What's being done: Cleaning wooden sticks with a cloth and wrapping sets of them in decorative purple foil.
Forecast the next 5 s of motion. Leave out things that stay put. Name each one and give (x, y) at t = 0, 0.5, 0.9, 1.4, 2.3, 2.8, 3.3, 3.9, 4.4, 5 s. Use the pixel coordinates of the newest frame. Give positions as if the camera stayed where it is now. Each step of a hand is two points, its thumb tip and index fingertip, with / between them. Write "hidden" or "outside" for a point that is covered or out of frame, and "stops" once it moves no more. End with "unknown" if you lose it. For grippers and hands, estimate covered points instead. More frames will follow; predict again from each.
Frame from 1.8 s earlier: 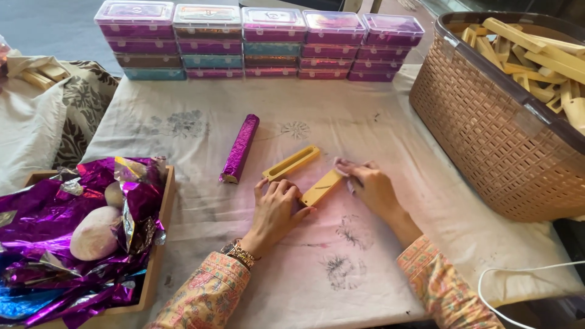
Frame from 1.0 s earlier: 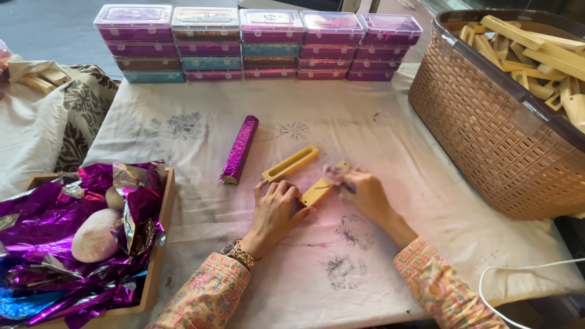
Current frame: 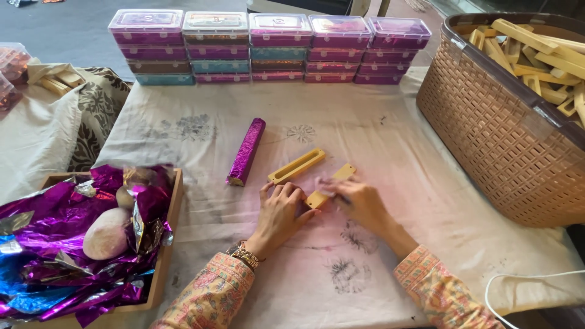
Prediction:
small pale pink cloth: (326, 189) (317, 200) (347, 169) (335, 179) (335, 180) (346, 170) (345, 170) (336, 176) (312, 196) (347, 171)
left hand: (315, 212)/(303, 197) (315, 213)/(303, 197) (317, 212)/(303, 198) (317, 211)/(303, 197) (318, 211)/(303, 197) (320, 209)/(305, 196) (317, 208)/(303, 197) (305, 203)/(300, 182) (304, 205)/(302, 182) (308, 198)/(301, 197)
right hand: (337, 198)/(323, 187) (327, 208)/(312, 198) (355, 181)/(346, 168) (345, 194)/(329, 177) (342, 189)/(331, 177) (355, 183)/(345, 168) (352, 182)/(343, 168) (340, 189)/(328, 177) (322, 208)/(305, 195) (354, 182)/(345, 167)

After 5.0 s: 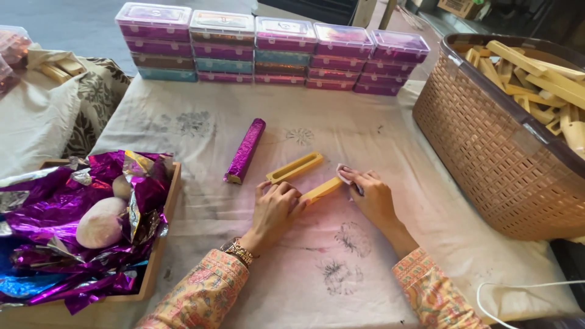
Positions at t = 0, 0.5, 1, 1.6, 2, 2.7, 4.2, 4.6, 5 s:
small pale pink cloth: (345, 175) (324, 189) (307, 204) (317, 199) (345, 177) (342, 175) (311, 197) (333, 188) (349, 186)
left hand: (305, 199)/(298, 198) (315, 212)/(304, 202) (308, 215)/(307, 180) (314, 212)/(306, 187) (312, 211)/(302, 198) (309, 204)/(301, 192) (306, 205)/(304, 184) stops
right hand: (350, 185)/(342, 170) (333, 200)/(319, 190) (318, 213)/(301, 200) (328, 206)/(313, 192) (348, 189)/(338, 178) (351, 185)/(340, 169) (322, 208)/(307, 194) (337, 197)/(334, 190) (346, 190)/(347, 187)

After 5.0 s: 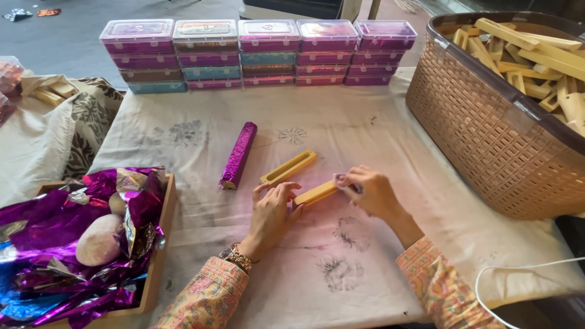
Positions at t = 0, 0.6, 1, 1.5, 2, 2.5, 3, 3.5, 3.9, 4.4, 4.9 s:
slotted yellow wooden stick: (317, 193) (322, 191) (331, 185) (327, 185) (321, 188) (320, 188) (323, 188) (324, 182) (316, 192) (319, 194) (321, 190)
small pale pink cloth: (342, 182) (349, 178) (309, 201) (308, 195) (327, 183) (343, 173) (350, 169) (307, 197) (329, 187) (337, 185) (419, 138)
left hand: (302, 205)/(299, 186) (304, 204)/(296, 187) (300, 203)/(299, 198) (301, 206)/(298, 185) (301, 205)/(297, 184) (301, 206)/(297, 183) (303, 206)/(298, 185) (305, 206)/(296, 195) (304, 205)/(295, 194) (301, 207)/(295, 195) (287, 190)/(285, 174)
right hand: (340, 186)/(341, 183) (347, 184)/(347, 180) (322, 202)/(309, 192) (318, 206)/(306, 193) (333, 195)/(323, 182) (347, 186)/(339, 173) (356, 180)/(347, 170) (316, 206)/(302, 193) (333, 193)/(328, 184) (341, 186)/(338, 180) (420, 154)/(417, 140)

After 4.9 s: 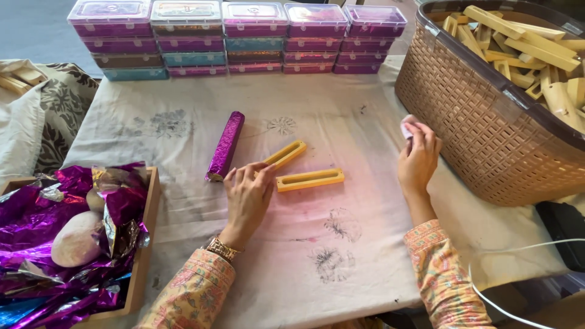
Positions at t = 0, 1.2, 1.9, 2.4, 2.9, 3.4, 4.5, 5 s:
slotted yellow wooden stick: (281, 158) (307, 168) (309, 172) (310, 172) (310, 173) (309, 173) (300, 176) (300, 176)
small pale pink cloth: (408, 126) (422, 157) stops
left hand: (276, 182)/(273, 165) (271, 172)/(263, 160) (280, 185)/(274, 162) (281, 188)/(270, 160) (278, 188)/(271, 162) (278, 188)/(269, 163) (286, 186)/(265, 159) (250, 245)/(240, 232)
right hand: (409, 142)/(406, 129) (334, 163)/(332, 156) (330, 183)/(326, 159) (333, 183)/(328, 160) (332, 184)/(327, 159) (333, 184)/(327, 162) (328, 180)/(332, 151) (318, 174)/(322, 148)

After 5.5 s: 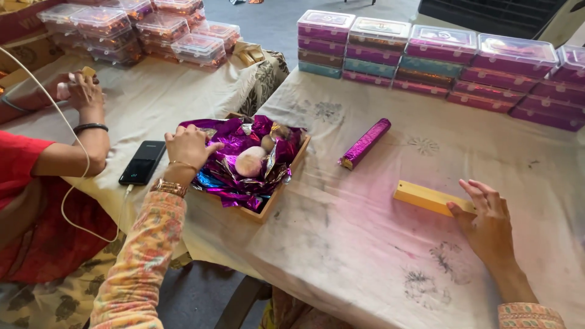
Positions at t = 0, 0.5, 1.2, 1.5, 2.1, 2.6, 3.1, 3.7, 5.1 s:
purple and silver foil sheet: (222, 139) (224, 141) (227, 137) (227, 137) (225, 139) (222, 135) (177, 125) (83, 94) (417, 165)
left hand: (223, 143)/(209, 134) (232, 136)/(228, 132) (231, 127)/(218, 113) (230, 147)/(211, 119) (197, 126)/(181, 123) (200, 110)/(195, 100) (160, 92)/(148, 75) (116, 56)/(92, 40) (405, 181)/(404, 158)
right hand: (450, 205)/(463, 181) (452, 205)/(463, 183) (455, 203)/(467, 186) (329, 181)/(328, 158) (242, 175)/(241, 149) (241, 175)/(242, 151) (241, 175)/(242, 151) (240, 175)/(241, 150) (472, 191)/(480, 198)

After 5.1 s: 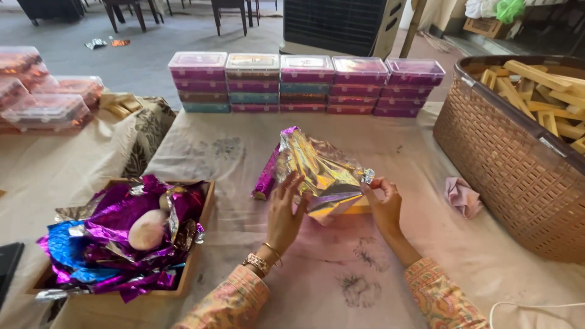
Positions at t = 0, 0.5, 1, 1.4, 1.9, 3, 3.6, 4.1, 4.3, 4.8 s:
slotted yellow wooden stick: (353, 210) (353, 210) (353, 210) (340, 208) (359, 189) (319, 210) (308, 223) (336, 200) stops
slotted yellow wooden stick: (360, 202) (360, 202) (360, 202) (342, 200) (362, 181) (322, 201) (310, 213) (340, 192) (341, 191) (338, 187)
purple and silver foil sheet: (318, 175) (309, 186) (305, 196) (286, 194) (304, 202) (301, 197) (315, 200) (315, 187) (320, 188) (298, 185)
left hand: (310, 196)/(303, 175) (321, 206)/(316, 190) (322, 209)/(319, 202) (315, 203)/(310, 199) (320, 220)/(316, 199) (313, 234)/(314, 216) (336, 266)/(337, 230) (318, 229)/(313, 198) (309, 218)/(308, 204) (326, 234)/(322, 200)
right hand: (366, 184)/(373, 188) (354, 190)/(363, 190) (361, 201)/(354, 184) (350, 212)/(349, 191) (364, 197)/(370, 179) (330, 219)/(329, 194) (320, 228)/(317, 200) (344, 205)/(348, 184) (345, 204)/(349, 189) (342, 203)/(346, 185)

